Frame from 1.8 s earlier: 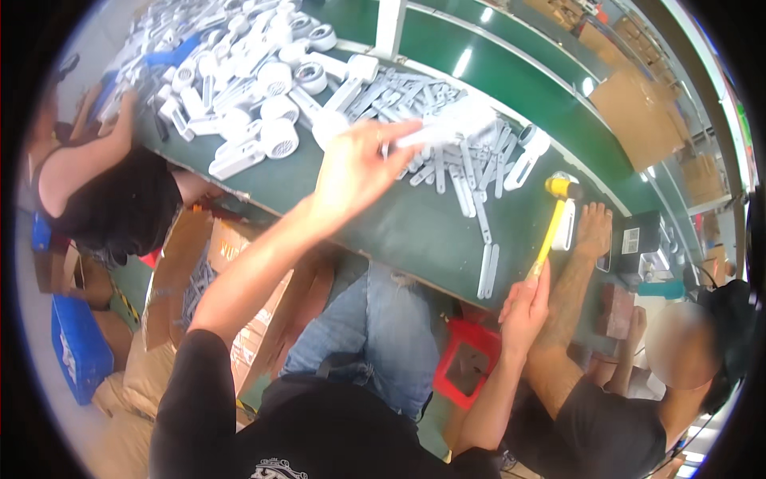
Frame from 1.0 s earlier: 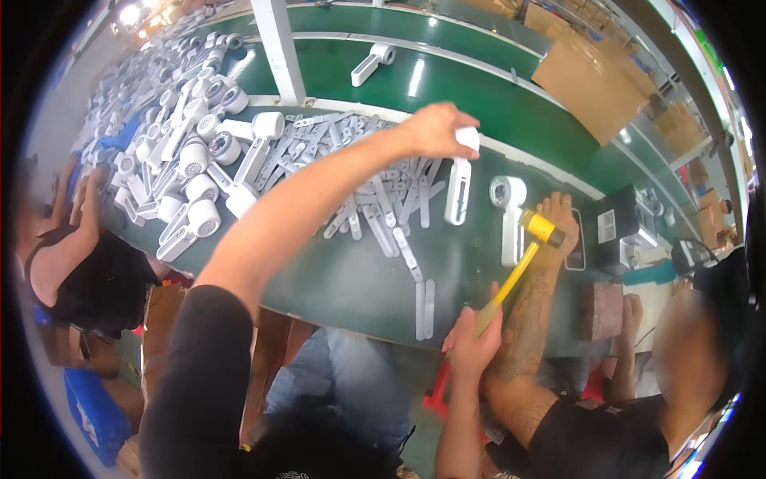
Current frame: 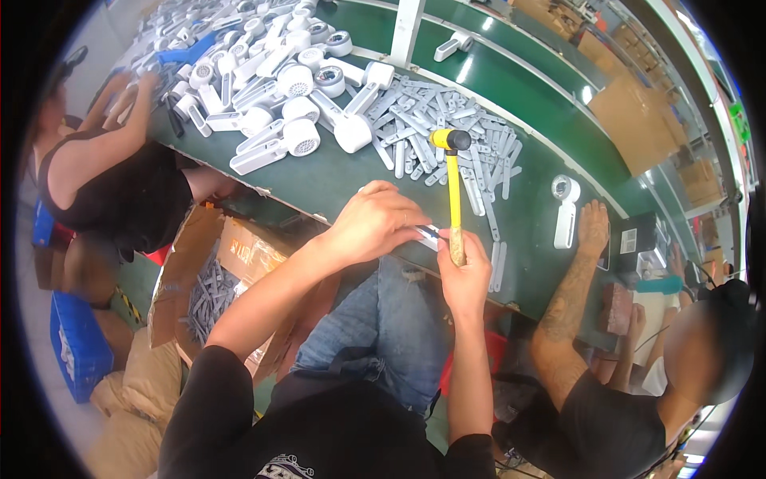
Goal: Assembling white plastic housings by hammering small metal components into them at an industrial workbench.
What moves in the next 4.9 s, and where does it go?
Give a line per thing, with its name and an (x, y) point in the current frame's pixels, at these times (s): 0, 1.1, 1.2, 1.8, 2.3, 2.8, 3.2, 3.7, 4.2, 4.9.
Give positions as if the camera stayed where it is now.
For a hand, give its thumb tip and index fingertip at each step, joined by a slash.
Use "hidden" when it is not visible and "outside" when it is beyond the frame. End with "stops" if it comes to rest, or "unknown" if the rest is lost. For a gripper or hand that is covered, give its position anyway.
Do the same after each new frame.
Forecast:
yellow-handled mallet: (455, 195) (435, 201) (449, 203) (460, 195) (531, 163) (550, 183) (507, 192) (471, 187) (468, 199) (470, 275)
white plastic housing: (425, 235) (410, 227) (412, 226) (412, 225) (414, 225) (408, 219) (409, 225) (403, 221) (408, 220) (417, 226)
flat gray insert strip: hidden hidden hidden hidden hidden (505, 197) (426, 222) (422, 224) (424, 226) (431, 231)
left hand: (412, 236)/(423, 222) (420, 238)/(422, 230) (420, 239)/(422, 232) (422, 239)/(423, 231) (422, 239)/(423, 231) (424, 234)/(430, 223) (430, 220)/(437, 211) (406, 232)/(411, 198) (404, 227)/(408, 211) (414, 229)/(425, 223)
right hand: (441, 243)/(446, 231) (446, 257)/(446, 237) (450, 258)/(455, 236) (463, 255)/(460, 235) (510, 194)/(520, 191) (511, 222)/(513, 219) (453, 237)/(451, 234) (447, 233)/(445, 230) (442, 230)/(442, 232) (470, 330)/(481, 296)

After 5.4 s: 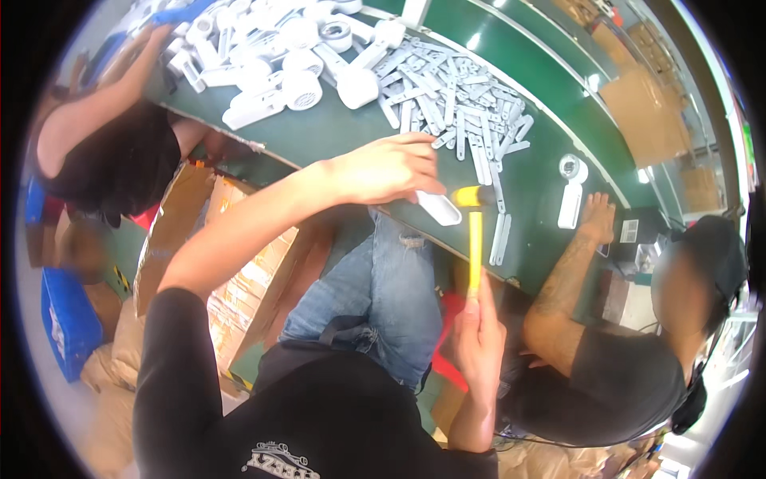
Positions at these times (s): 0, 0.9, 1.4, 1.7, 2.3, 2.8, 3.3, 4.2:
yellow-handled mallet: (475, 248) (499, 243) (525, 246) (528, 246) (514, 244) (508, 242) (445, 233) (513, 243)
white plastic housing: (425, 198) (455, 192) (455, 192) (455, 190) (455, 191) (455, 190) (455, 188) (459, 193)
flat gray insert strip: (437, 206) (438, 191) (439, 191) (440, 191) (439, 191) (434, 190) (423, 187) (443, 192)
left hand: (417, 202)/(443, 192) (411, 205)/(429, 192) (411, 203)/(429, 190) (411, 204)/(428, 190) (408, 203)/(427, 191) (412, 203)/(430, 171) (416, 203)/(420, 155) (417, 205)/(428, 193)
right hand: (470, 304)/(481, 270) (475, 307)/(494, 275) (474, 303)/(498, 269) (484, 310)/(509, 276) (478, 306)/(502, 273) (469, 312)/(491, 276) (450, 300)/(468, 261) (476, 306)/(499, 272)

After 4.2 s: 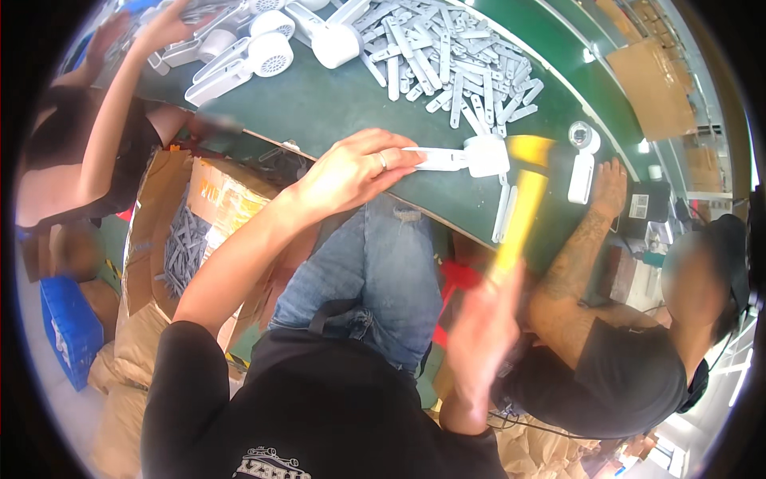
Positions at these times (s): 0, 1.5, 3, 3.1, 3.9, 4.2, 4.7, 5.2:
yellow-handled mallet: (519, 216) (513, 215) (504, 224) (505, 225) (485, 193) (471, 174) (462, 146) (572, 194)
white plastic housing: (456, 158) (464, 162) (459, 151) (464, 155) (475, 174) (455, 163) (409, 168) (430, 172)
left hand: (407, 173)/(420, 159) (411, 190)/(433, 167) (403, 178)/(422, 144) (402, 180)/(429, 144) (438, 218)/(446, 193) (457, 147)/(421, 91) (380, 164)/(369, 100) (440, 157)/(463, 142)
right hand: (478, 287)/(504, 248) (476, 286)/(511, 242) (480, 282)/(498, 250) (481, 281)/(498, 250) (433, 244)/(463, 217) (444, 219)/(466, 195) (432, 206)/(447, 180) (530, 218)/(533, 211)

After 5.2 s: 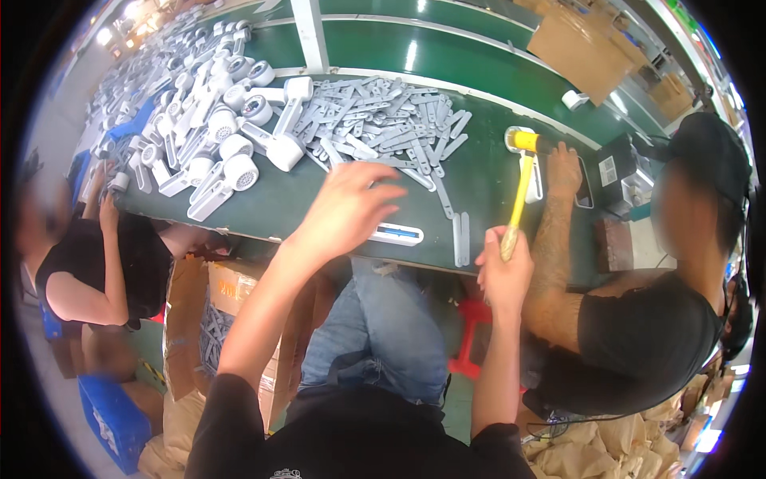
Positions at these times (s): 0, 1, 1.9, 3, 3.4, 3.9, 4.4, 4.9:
yellow-handled mallet: (519, 195) (524, 200) (413, 168) (441, 188) (468, 249) (448, 264) (492, 260) (486, 242)
white plastic housing: (377, 231) (377, 231) (363, 229) (379, 232) (378, 231) (376, 230) (404, 230) (412, 216)
flat gray insert strip: (466, 238) (486, 204) (384, 224) (397, 233) (398, 231) (395, 232) (390, 250) (401, 216)
left hand: (386, 214)/(399, 195) (476, 203)/(486, 200) (375, 240)/(371, 197) (378, 238)/(394, 223) (377, 235)/(391, 224) (379, 236)/(393, 225) (398, 238)/(412, 237) (387, 233)/(399, 213)
right hand: (488, 234)/(492, 226) (491, 230)/(491, 223) (401, 221)/(412, 223) (412, 219)/(413, 227) (469, 305)/(478, 272) (456, 316)/(464, 279) (487, 309)/(492, 276) (467, 314)/(483, 272)

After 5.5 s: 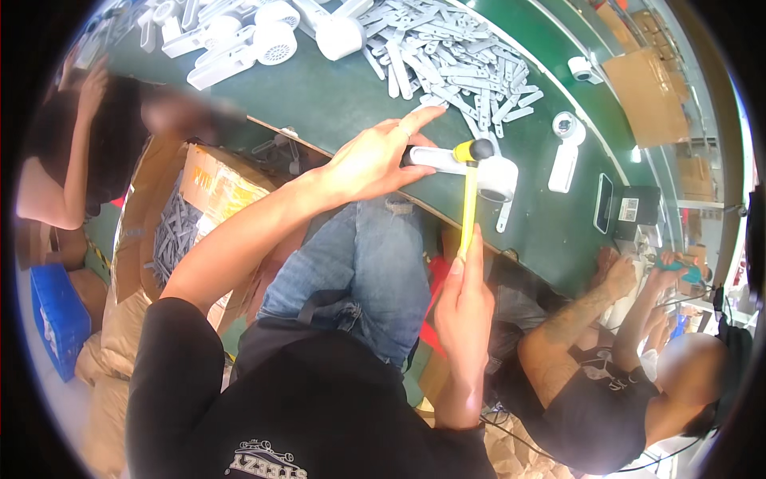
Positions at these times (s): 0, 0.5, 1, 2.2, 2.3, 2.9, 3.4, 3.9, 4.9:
yellow-handled mallet: (469, 206) (479, 201) (568, 205) (577, 215) (577, 212) (496, 149) (531, 192) (569, 210) (492, 135)
white plastic housing: (463, 165) (464, 159) outside outside stops
white plastic housing: (565, 151) (565, 151) (565, 151) (456, 127) (440, 128) (417, 152) stops
flat gray insert strip: hidden hidden (506, 163) (506, 163) (506, 163) (506, 163) (506, 163) (514, 149) (439, 163)
left hand: (427, 172)/(440, 111) (423, 173)/(436, 109) (474, 4)/outside (426, 116)/(424, 69) (404, 125)/(389, 78) (402, 147)/(385, 106) (464, 147)/(487, 129) (498, 158)/(503, 149) (415, 161)/(431, 132)
right hand: (456, 267)/(473, 232) (469, 265)/(485, 227) (549, 227)/(557, 216) (546, 223)/(561, 211) (546, 221)/(558, 209) (457, 177)/(468, 163) (493, 219)/(511, 223) (523, 219)/(530, 209) (458, 175)/(456, 174)

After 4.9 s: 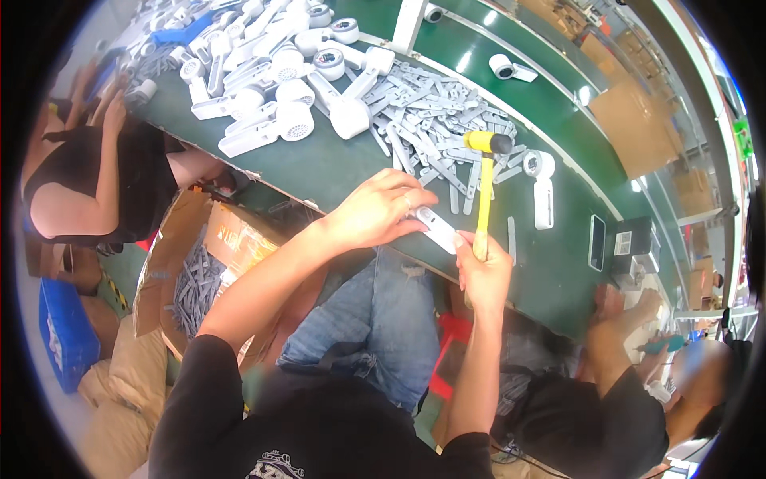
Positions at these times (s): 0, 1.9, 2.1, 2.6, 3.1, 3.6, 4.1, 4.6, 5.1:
yellow-handled mallet: (485, 198) (496, 284) (498, 286) (489, 279) (468, 255) (451, 264) (479, 251) (532, 230) (545, 239)
white plastic housing: (425, 219) (431, 223) (435, 232) (449, 215) (447, 214) (449, 220) (446, 228) (435, 239) (429, 236)
flat gray insert strip: (439, 228) (448, 233) (449, 244) (435, 219) (432, 217) (419, 224) hidden hidden hidden
flat gray insert strip: (511, 241) (511, 241) (511, 241) (511, 241) (511, 241) (511, 241) (511, 241) (511, 241) (518, 260)
left hand: (419, 227)/(431, 201) (425, 235)/(443, 230) (426, 235)/(450, 229) (408, 235)/(424, 219) (411, 233)/(423, 219) (411, 232)/(414, 171) (437, 276)/(411, 224) (424, 239)/(443, 189) (492, 254)/(508, 245)
right hand: (457, 236)/(456, 235) (470, 333)/(486, 301) (480, 335)/(493, 304) (475, 334)/(487, 302) (458, 308)/(472, 276) (447, 317)/(461, 280) (444, 277)/(447, 267) (501, 265)/(512, 254) (514, 256)/(510, 253)

